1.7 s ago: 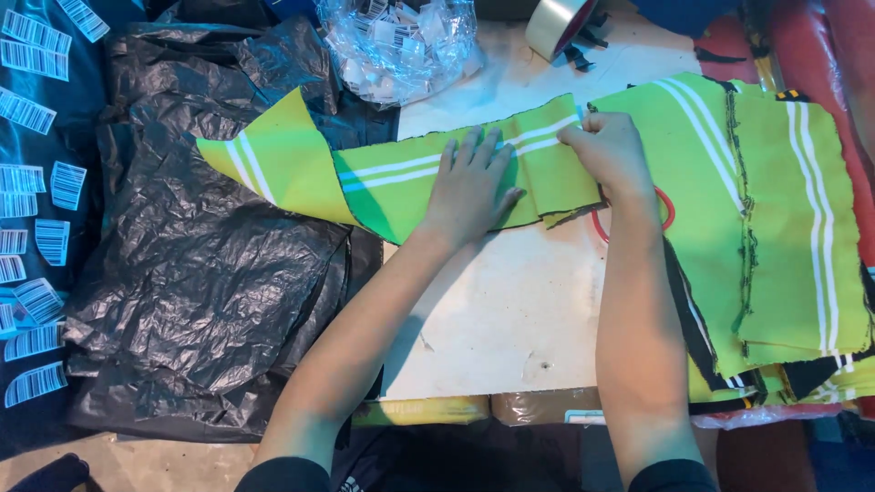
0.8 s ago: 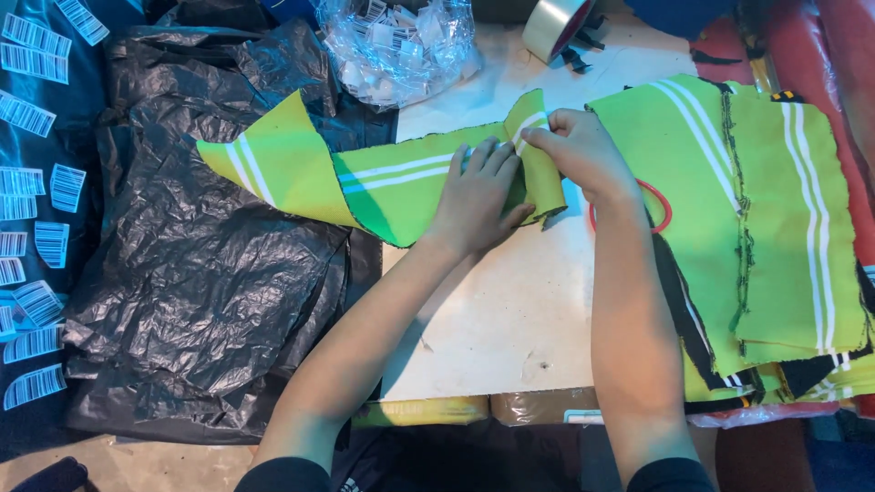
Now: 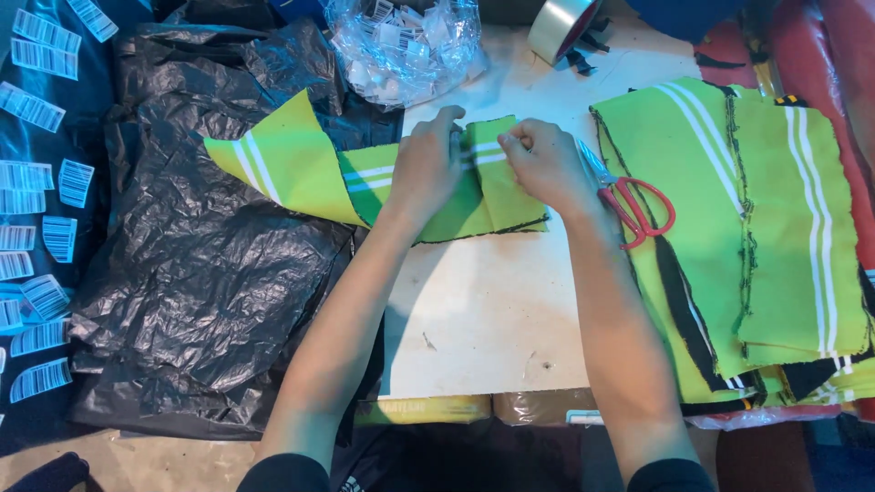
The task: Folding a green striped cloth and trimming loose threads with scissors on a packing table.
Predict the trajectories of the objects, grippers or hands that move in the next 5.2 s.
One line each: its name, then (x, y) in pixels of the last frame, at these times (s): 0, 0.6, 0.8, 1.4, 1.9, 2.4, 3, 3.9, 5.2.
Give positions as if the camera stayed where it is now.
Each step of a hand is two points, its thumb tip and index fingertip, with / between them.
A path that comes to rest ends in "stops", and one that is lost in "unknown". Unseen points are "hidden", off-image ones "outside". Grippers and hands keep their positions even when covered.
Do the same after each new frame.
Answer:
green cloth strip with white stripes: (383, 184) (374, 181) (373, 182) (382, 180) (378, 180) (380, 180) (385, 178) (417, 160) (385, 155)
left hand: (450, 143)/(460, 115) (426, 152)/(450, 123) (437, 151)/(452, 127) (457, 146)/(456, 117) (440, 142)/(451, 123) (444, 149)/(453, 133) (445, 147)/(453, 132) (351, 116)/(339, 99) (483, 172)/(486, 152)
right hand: (508, 137)/(505, 144) (476, 126)/(477, 75) (459, 152)/(461, 117) (530, 126)/(522, 114) (468, 152)/(475, 121) (462, 154)/(473, 120) (508, 154)/(524, 153) (569, 138)/(585, 139) (521, 117)/(532, 116)

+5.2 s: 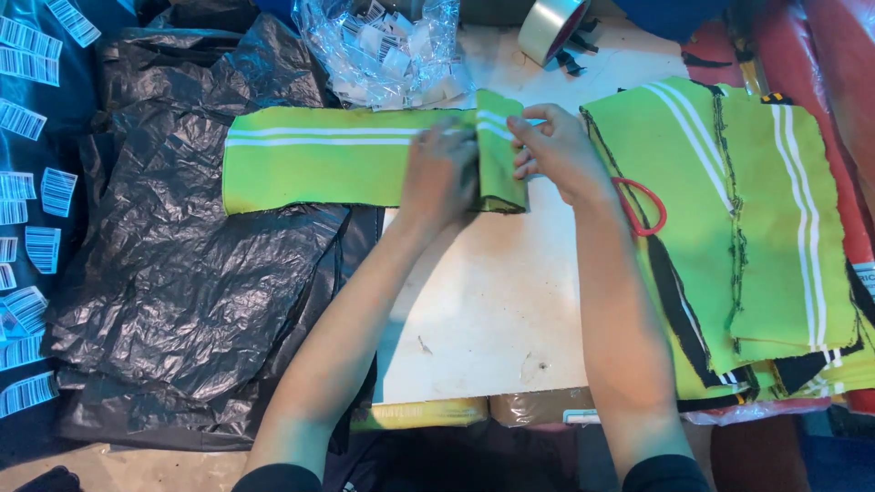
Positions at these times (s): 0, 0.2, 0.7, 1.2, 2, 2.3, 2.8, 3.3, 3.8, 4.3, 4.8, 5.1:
green cloth strip with white stripes: (376, 157) (366, 160) (365, 160) (371, 158) (378, 159) (435, 166) (428, 167) (422, 174) (425, 173) (429, 170) (428, 173) (421, 171)
left hand: (474, 172)/(477, 152) (422, 141)/(425, 134) (418, 139)/(421, 134) (453, 150)/(453, 130) (467, 169)/(469, 150) (489, 189)/(506, 170) (489, 210)/(515, 180) (408, 142)/(428, 132) (423, 147)/(432, 141) (421, 145)/(431, 141) (421, 146)/(430, 139) (459, 160)/(454, 148)
right hand: (511, 117)/(522, 116) (509, 128)/(518, 118) (452, 158)/(464, 120) (524, 125)/(527, 108) (512, 149)/(519, 147) (563, 143)/(569, 141) (549, 125)/(551, 127) (511, 103)/(505, 72) (462, 135)/(476, 100) (447, 163)/(448, 131) (445, 158)/(448, 128) (501, 144)/(524, 137)

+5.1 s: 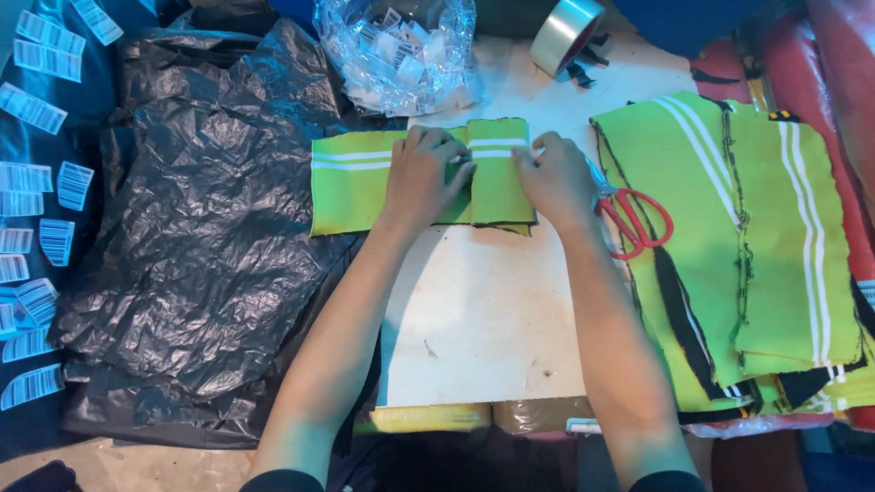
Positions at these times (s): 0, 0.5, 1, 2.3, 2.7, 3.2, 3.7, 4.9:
green cloth strip with white stripes: (431, 178) (435, 178) (436, 171) (429, 178) (431, 177) (432, 176) (436, 176) (455, 178)
left hand: (468, 168)/(464, 156) (473, 168)/(469, 161) (495, 184)/(494, 169) (415, 144)/(422, 137) (416, 146)/(421, 141) (417, 148)/(421, 141) (422, 150)/(424, 143) (452, 161)/(438, 149)
right hand: (510, 153)/(533, 147) (504, 153)/(515, 148) (506, 130)/(515, 144) (437, 157)/(454, 98) (461, 158)/(465, 133) (493, 143)/(504, 142) (490, 145)/(506, 145) (498, 153)/(510, 159)

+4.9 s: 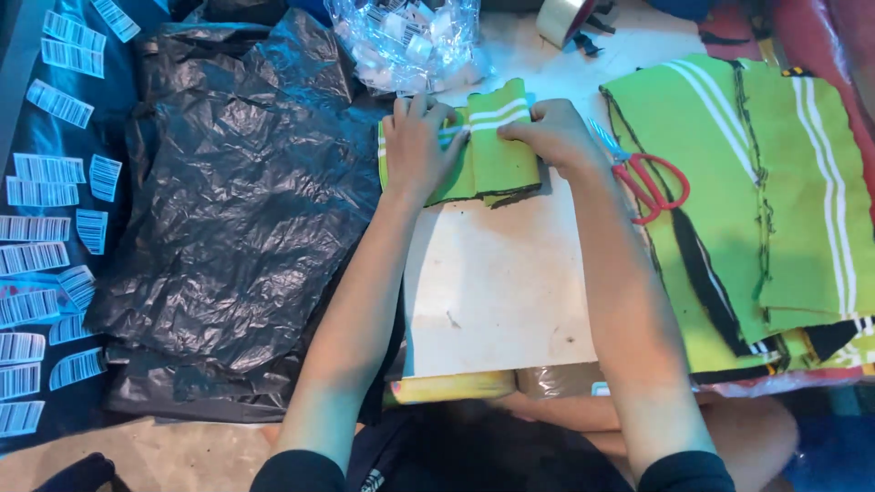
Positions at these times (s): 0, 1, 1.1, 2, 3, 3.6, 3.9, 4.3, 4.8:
green cloth strip with white stripes: (468, 153) (488, 148) (485, 151) (515, 140) (473, 145) (472, 151) (478, 157) (479, 162) (469, 165)
left hand: (465, 135)/(450, 123) (493, 128)/(488, 122) (497, 130)/(490, 124) (517, 149)/(517, 126) (427, 123)/(412, 113) (437, 118)/(425, 101) (472, 113)/(467, 98) (448, 114)/(455, 101) (443, 119)/(437, 118)
right hand: (509, 126)/(521, 132) (514, 129)/(523, 126) (514, 126)/(521, 124) (545, 114)/(546, 116) (503, 99)/(505, 100) (473, 116)/(477, 81) (481, 116)/(481, 86) (477, 120)/(479, 106) (454, 144)/(452, 109)

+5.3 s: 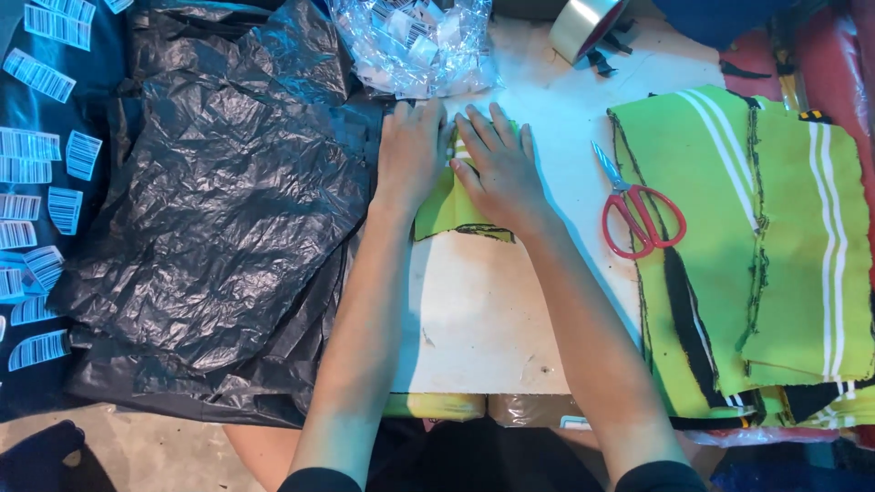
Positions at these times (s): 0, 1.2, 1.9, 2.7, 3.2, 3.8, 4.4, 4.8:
green cloth strip with white stripes: (462, 183) (484, 178) (503, 196) (494, 127) (506, 141) (498, 134) (494, 134) (487, 132)
left hand: (446, 127)/(442, 126) (469, 130)/(468, 102) (502, 168)/(487, 125) (456, 99)/(429, 88) (504, 153)/(474, 117) (477, 120)/(445, 83) (445, 100)/(447, 107) (425, 107)/(425, 94)
right hand: (451, 158)/(454, 121) (474, 154)/(489, 160) (545, 111)/(540, 109) (541, 140)/(523, 94) (523, 155)/(530, 117) (517, 158)/(532, 115) (514, 152)/(529, 112) (525, 129)/(527, 118)

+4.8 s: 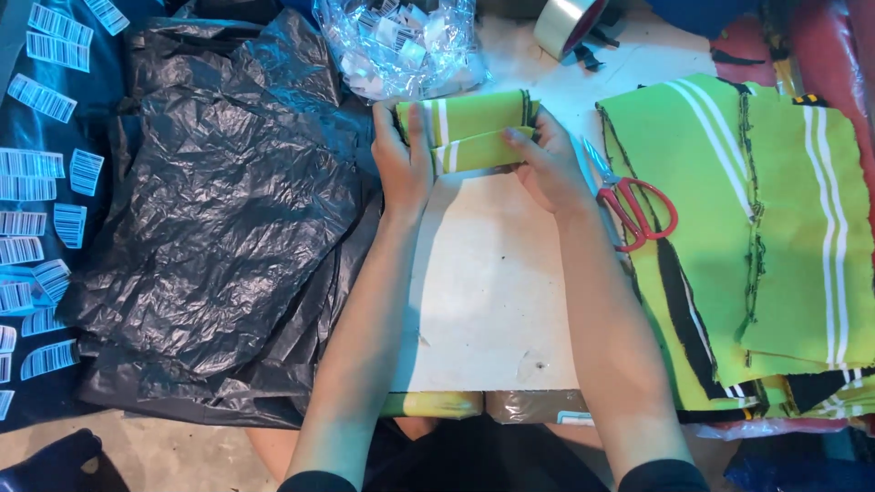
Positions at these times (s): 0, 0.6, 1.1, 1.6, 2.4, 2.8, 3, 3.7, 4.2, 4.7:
green cloth strip with white stripes: (469, 131) (476, 127) (497, 166) (472, 138) (464, 135) (461, 138) (460, 146) (464, 151) stops
red-handled scissors: (626, 200) (626, 200) (626, 200) (624, 197) (540, 148) (550, 111) (549, 110) (546, 139) stops
left hand: (405, 109)/(406, 97) (444, 112)/(415, 113) (509, 204)/(509, 143) (492, 161)/(481, 127) (483, 156)/(473, 124) (476, 153)/(470, 126) (466, 158)/(469, 124) (465, 172)/(473, 140) stops
right hand: (506, 126)/(508, 115) (519, 119)/(517, 102) (508, 138)/(511, 118) (602, 158)/(606, 160) (527, 162)/(559, 148) (555, 130)/(549, 112) (552, 123)/(558, 98) (530, 166)/(535, 118) stops

